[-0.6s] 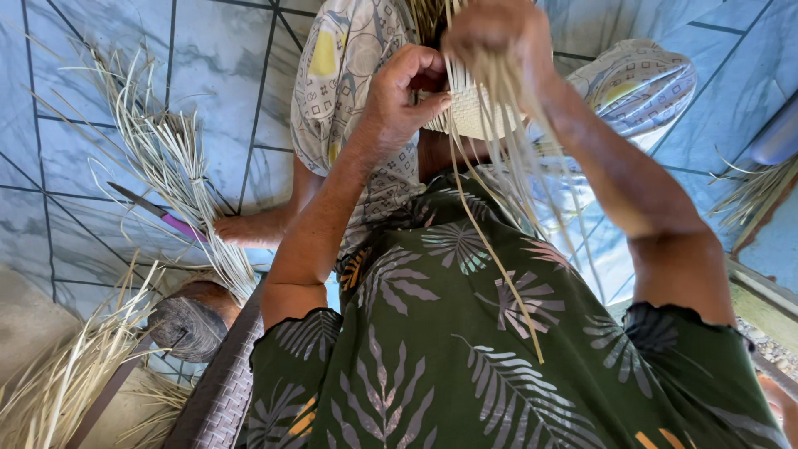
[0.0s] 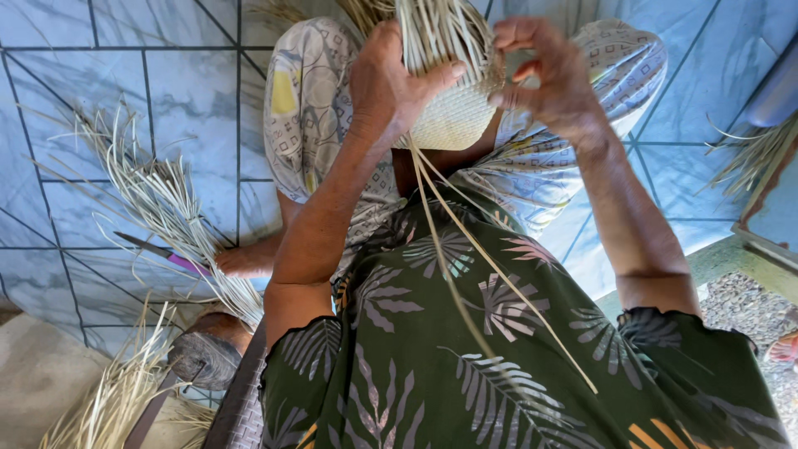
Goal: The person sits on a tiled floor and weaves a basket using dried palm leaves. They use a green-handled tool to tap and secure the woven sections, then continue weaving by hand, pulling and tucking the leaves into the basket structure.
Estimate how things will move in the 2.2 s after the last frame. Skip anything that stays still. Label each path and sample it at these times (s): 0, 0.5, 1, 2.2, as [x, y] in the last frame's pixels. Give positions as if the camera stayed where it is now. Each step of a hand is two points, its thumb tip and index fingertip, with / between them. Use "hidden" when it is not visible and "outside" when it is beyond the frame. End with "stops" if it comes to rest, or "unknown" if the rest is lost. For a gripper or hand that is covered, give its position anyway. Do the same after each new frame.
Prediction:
partly woven palm-leaf basket: [449, 90] [449, 87] [451, 100] [443, 107]
left hand: [465, 75]/[412, 41] [445, 106]/[453, 29] [447, 111]/[449, 23] [426, 114]/[411, 40]
right hand: [484, 82]/[500, 32] [487, 86]/[501, 64] [460, 106]/[447, 76] [427, 69]/[432, 59]

